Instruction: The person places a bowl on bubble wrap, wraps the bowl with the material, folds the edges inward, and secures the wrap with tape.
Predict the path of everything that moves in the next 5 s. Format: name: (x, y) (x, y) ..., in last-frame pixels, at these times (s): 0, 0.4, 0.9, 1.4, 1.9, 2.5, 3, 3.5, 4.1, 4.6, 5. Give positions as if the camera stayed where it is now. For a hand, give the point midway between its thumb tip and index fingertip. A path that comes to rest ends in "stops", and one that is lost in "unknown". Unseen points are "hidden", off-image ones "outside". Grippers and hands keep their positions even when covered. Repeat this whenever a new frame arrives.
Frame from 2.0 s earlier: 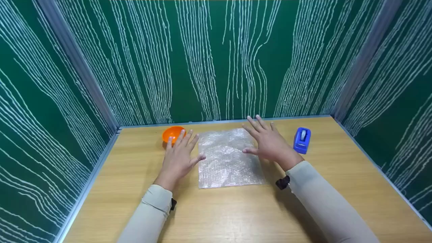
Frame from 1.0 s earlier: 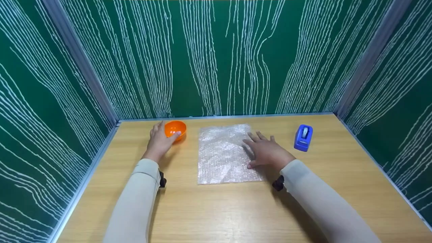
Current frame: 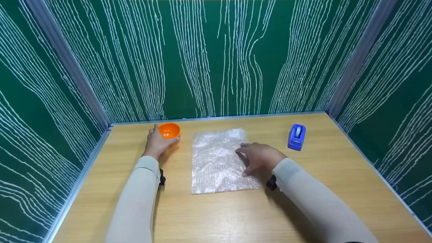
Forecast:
orange plastic bowl: (169, 131) (170, 132) (172, 132) (185, 133) (202, 141) (219, 149) (221, 153) stops
left hand: (176, 130) (177, 133) (180, 135) (197, 135) (213, 142) (227, 147) (232, 154) stops
right hand: (248, 161) (248, 161) (248, 162) (248, 161) (248, 162) (247, 163) (246, 163) (247, 163) (250, 161) (258, 172) (262, 180)

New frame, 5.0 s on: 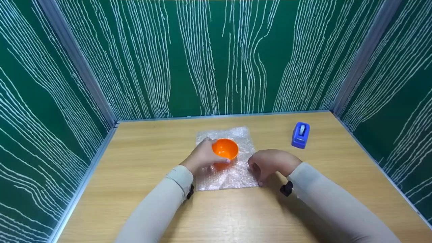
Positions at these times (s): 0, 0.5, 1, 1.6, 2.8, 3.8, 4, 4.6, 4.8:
clear bubble wrap sheet: (227, 166) (227, 167) (227, 166) (227, 166) (220, 161) (222, 158) (223, 157) stops
left hand: (233, 151) (233, 151) (234, 152) (232, 151) (229, 139) (228, 142) stops
right hand: (265, 177) (265, 179) (262, 169) (260, 161) (237, 141) (242, 135) (250, 132) (256, 133) (256, 134)

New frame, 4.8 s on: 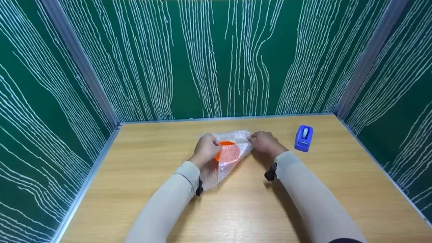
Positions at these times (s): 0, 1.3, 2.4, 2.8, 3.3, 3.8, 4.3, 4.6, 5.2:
right hand: (258, 137) (257, 135) (258, 141) (259, 135) (258, 123) (249, 129) (241, 144) (244, 137) (254, 136)

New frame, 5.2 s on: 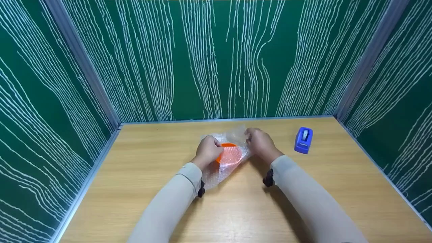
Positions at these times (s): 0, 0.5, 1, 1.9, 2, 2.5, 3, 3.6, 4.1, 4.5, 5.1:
left hand: (229, 147) (229, 148) (230, 149) (217, 139) (211, 138) (206, 140) (213, 137) (234, 147) (240, 154) (240, 155) (225, 160)
right hand: (254, 138) (244, 138) (238, 149) (240, 161) (240, 160) (240, 161) (240, 160) (239, 160) (241, 160) (239, 158) (242, 160)

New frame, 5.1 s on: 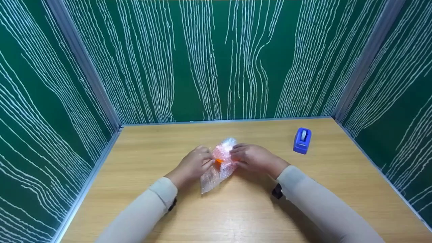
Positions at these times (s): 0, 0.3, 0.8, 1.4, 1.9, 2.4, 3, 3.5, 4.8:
clear bubble wrap sheet: (221, 164) (219, 164) (219, 164) (219, 164) (220, 162) (223, 158) stops
left hand: (224, 160) (218, 168) (212, 186) (214, 191) (214, 180) (220, 161) (230, 148) (231, 148) (218, 155)

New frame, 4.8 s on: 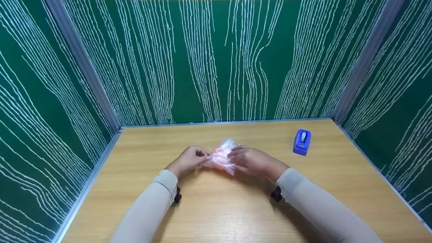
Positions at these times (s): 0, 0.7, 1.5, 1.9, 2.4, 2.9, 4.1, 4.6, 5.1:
clear bubble wrap sheet: (224, 157) (228, 157) (232, 156) stops
left hand: (218, 157) (237, 163) stops
right hand: (239, 164) (238, 162) (281, 125) (307, 126) (320, 137) (318, 140) (317, 137) (321, 138) (320, 140)

